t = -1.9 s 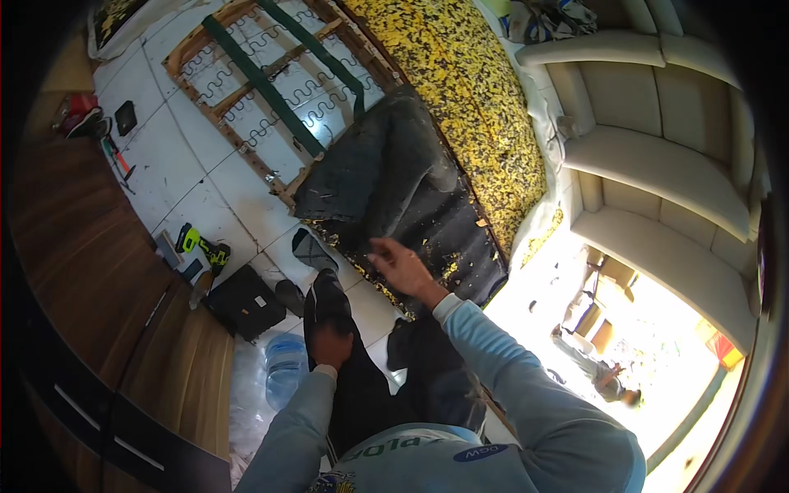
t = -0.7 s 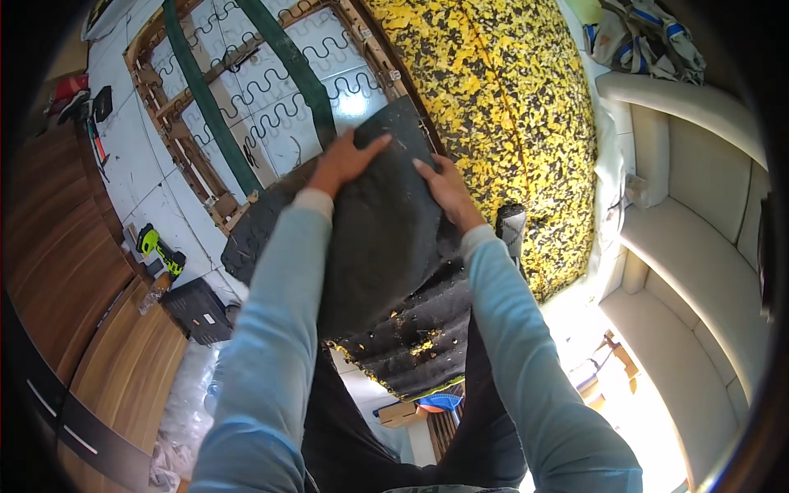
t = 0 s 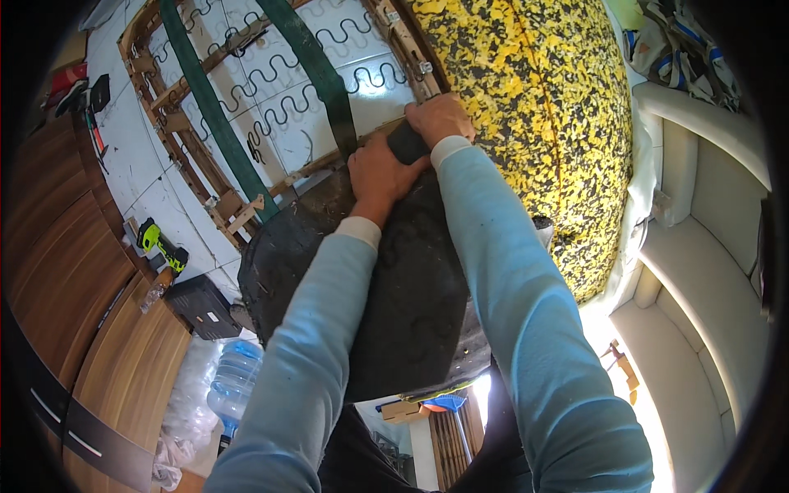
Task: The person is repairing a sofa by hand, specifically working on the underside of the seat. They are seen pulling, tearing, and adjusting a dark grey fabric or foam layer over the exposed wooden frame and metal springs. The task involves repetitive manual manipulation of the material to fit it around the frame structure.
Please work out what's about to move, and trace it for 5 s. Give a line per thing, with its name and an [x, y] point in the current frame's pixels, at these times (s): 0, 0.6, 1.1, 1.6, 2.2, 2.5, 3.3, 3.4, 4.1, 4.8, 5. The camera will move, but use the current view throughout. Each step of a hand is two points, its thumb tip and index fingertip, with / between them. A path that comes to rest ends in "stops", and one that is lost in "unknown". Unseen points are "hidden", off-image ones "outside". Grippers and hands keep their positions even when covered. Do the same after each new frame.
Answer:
dark grey fabric sheet: [388, 271] [363, 268] [361, 274] [358, 273] [385, 270] [386, 291] [380, 303] [388, 303] [321, 337] [327, 332] [343, 324]
left hand: [431, 160]/[385, 141] [428, 193]/[417, 185] [431, 200]/[424, 190] [429, 204]/[422, 195] [440, 232]/[442, 203] [468, 281]/[461, 247] [437, 236]/[436, 235] [447, 249]/[447, 246] [406, 322]/[405, 299] [275, 253]/[276, 261] [277, 273]/[279, 273]
right hand: [415, 113]/[447, 108] [456, 151]/[449, 162] [430, 132]/[447, 137] [442, 132]/[443, 149] [472, 187]/[466, 205] [479, 233]/[477, 250] [459, 183]/[461, 197] [476, 193]/[474, 213] [266, 280]/[270, 263] [284, 275]/[290, 265] [285, 290]/[287, 286]

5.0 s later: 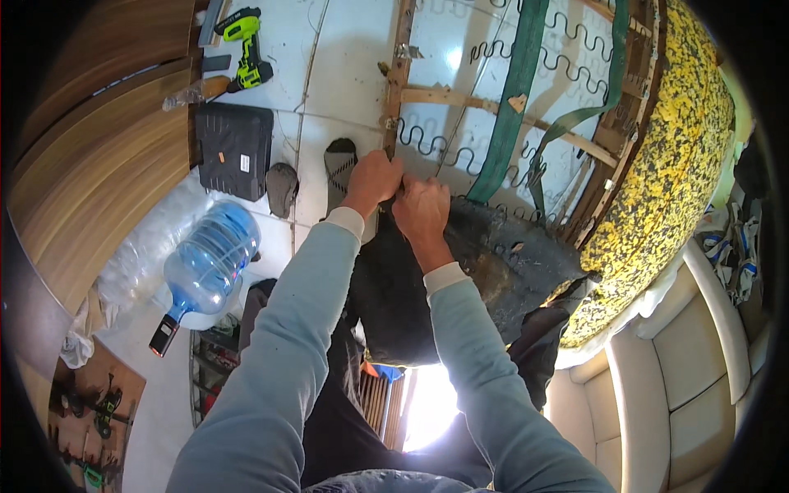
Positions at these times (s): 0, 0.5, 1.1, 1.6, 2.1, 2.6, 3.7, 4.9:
dark grey fabric sheet: [462, 265] [468, 296] [462, 290] [464, 290] [462, 292] [461, 306] [436, 293] [436, 287]
left hand: [395, 167]/[388, 168] [390, 206]/[391, 211] [375, 265]/[356, 255] [403, 197]/[374, 199] [385, 214]/[375, 219] [386, 290]/[384, 294] [538, 275]/[540, 253] [505, 293]/[505, 263]
right hand: [402, 192]/[404, 189] [406, 245]/[406, 226] [393, 290]/[391, 269] [399, 240]/[409, 224] [397, 236]/[401, 231] [405, 315]/[402, 306] [552, 238]/[549, 258] [539, 269]/[529, 274]

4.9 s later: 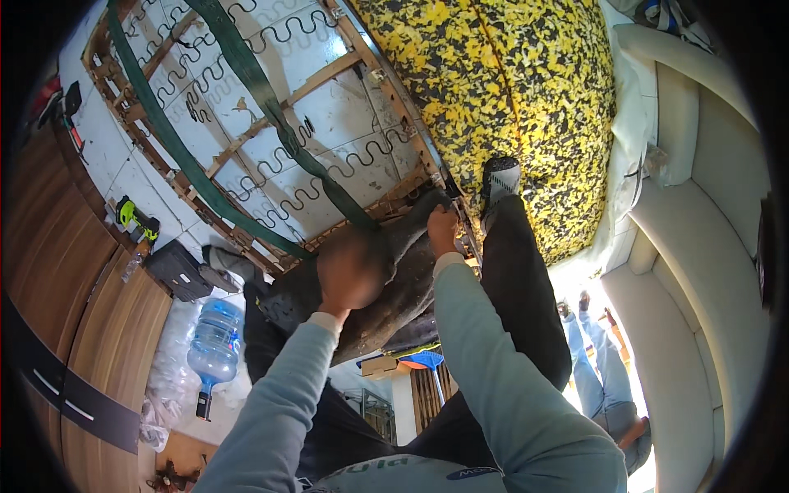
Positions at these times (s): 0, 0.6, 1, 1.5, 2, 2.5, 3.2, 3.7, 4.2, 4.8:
dark grey fabric sheet: [364, 281] [353, 285] [367, 270] [380, 278] [371, 276] stops
left hand: [378, 261]/[359, 234] [358, 289]/[336, 263] [361, 302]/[329, 279] [337, 304]/[326, 286] [221, 351]/[214, 341] [293, 389]/[289, 385] [262, 382]/[261, 365] [295, 388]/[288, 374] [307, 423]/[301, 406] [338, 405]/[332, 395]
right hand: [439, 200]/[442, 208] [354, 260]/[364, 242] [337, 315]/[341, 286] [358, 303]/[365, 284] [461, 399]/[481, 389] [484, 362]/[485, 353] [440, 385]/[441, 378] [464, 383]/[465, 377] [515, 378]/[522, 373] [477, 378]/[485, 366]

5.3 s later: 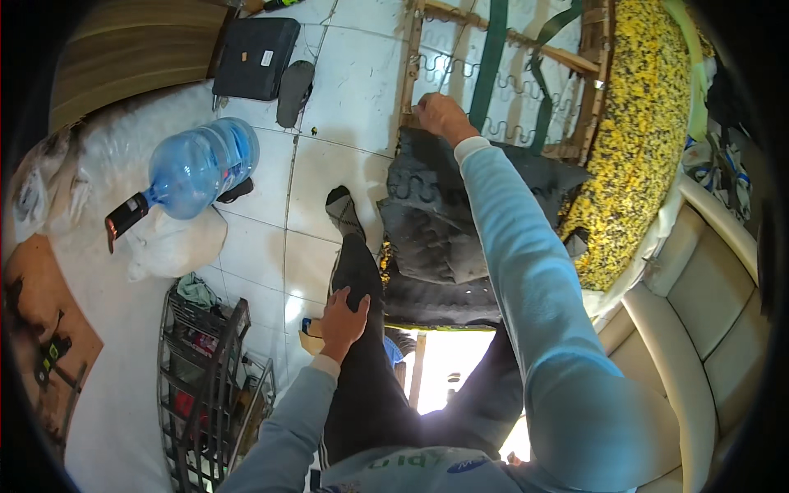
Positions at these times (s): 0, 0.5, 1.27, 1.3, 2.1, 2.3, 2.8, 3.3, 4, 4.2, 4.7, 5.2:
dark grey fabric sheet: [456, 210] [472, 213] [468, 209] [465, 208] [472, 226] [456, 220] [467, 225] [463, 229] [447, 225] [447, 230] [455, 229] [447, 234]
left hand: [365, 297]/[341, 287] [401, 134]/[383, 147] [398, 142]/[394, 149] [396, 142]/[393, 149] [398, 166]/[391, 177] [388, 166]/[375, 171] [523, 180]/[527, 158] [528, 186]/[533, 163] [527, 217]/[528, 208] [529, 205]/[525, 195] [470, 184]/[467, 162] [388, 158]/[373, 161]
right hand: [411, 111]/[422, 109] [402, 155]/[416, 140] [400, 150]/[406, 145] [399, 150]/[405, 145] [404, 180]/[406, 174] [451, 164]/[455, 161] [548, 160]/[552, 164] [552, 158]/[551, 168] [543, 213]/[528, 218] [538, 212]/[531, 223] [484, 172]/[488, 160] [441, 172]/[448, 163]

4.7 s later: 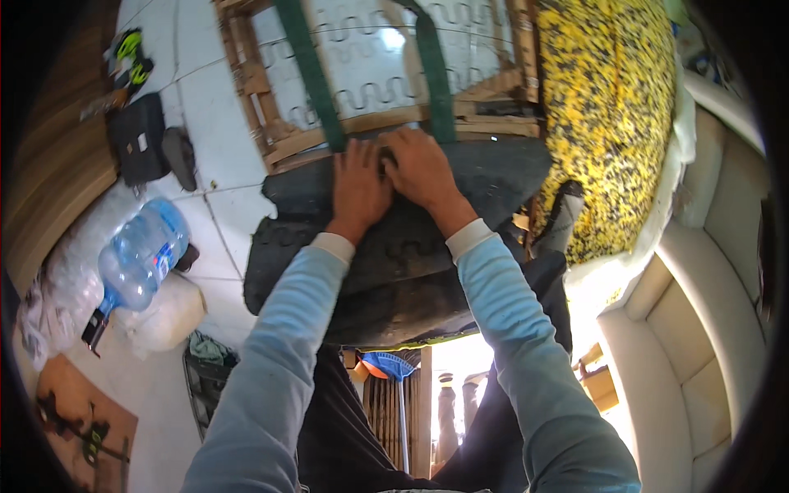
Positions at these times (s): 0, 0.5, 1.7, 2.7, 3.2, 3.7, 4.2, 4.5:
dark grey fabric sheet: [394, 234] [380, 244] [373, 244] [384, 242] stops
left hand: [389, 174]/[375, 146] [284, 180]/[279, 186] [294, 168]/[305, 185] [299, 177]/[292, 192] [283, 185]/[282, 197] [290, 183]/[283, 194] [290, 183]/[286, 188] [296, 182]/[294, 183]
right hand: [394, 154]/[393, 136] [339, 176]/[343, 161] [297, 202]/[307, 200] [302, 221]/[318, 222] [311, 230]/[329, 229] [308, 229]/[324, 227] [302, 229]/[315, 225] [300, 211]/[308, 192]

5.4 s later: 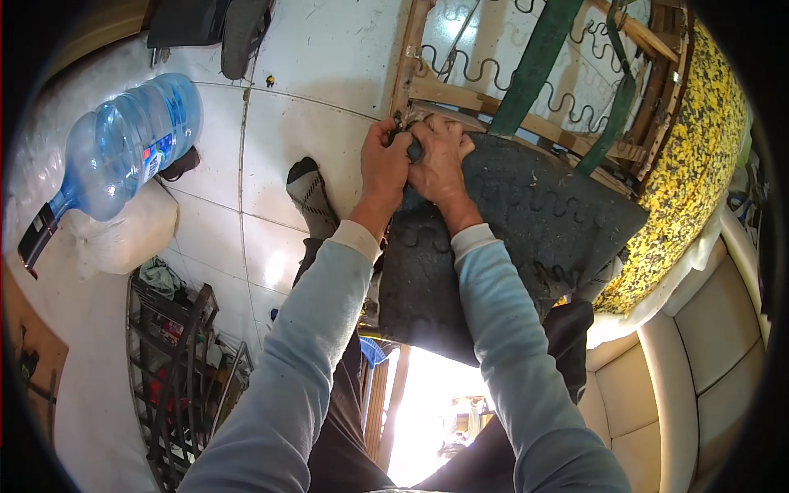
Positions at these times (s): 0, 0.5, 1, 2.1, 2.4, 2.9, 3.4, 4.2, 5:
dark grey fabric sheet: [499, 234] [502, 244] [495, 237] [492, 249] [513, 252] [521, 259] [511, 252] [522, 250] [496, 256]
left hand: [409, 134]/[400, 123] [411, 132]/[371, 124] [442, 144]/[429, 166] [418, 163]/[384, 141] [557, 217]/[562, 186] [573, 231]/[566, 209] [564, 240]/[565, 216] [580, 228]/[571, 211] [572, 257]/[574, 246]
right hand: [403, 156]/[407, 136] [441, 165]/[458, 131] [468, 131]/[463, 165] [556, 190]/[536, 212] [554, 209]/[534, 228] [609, 201]/[607, 222] [602, 194]/[598, 200] [610, 199]/[595, 206] [582, 258]/[570, 260]

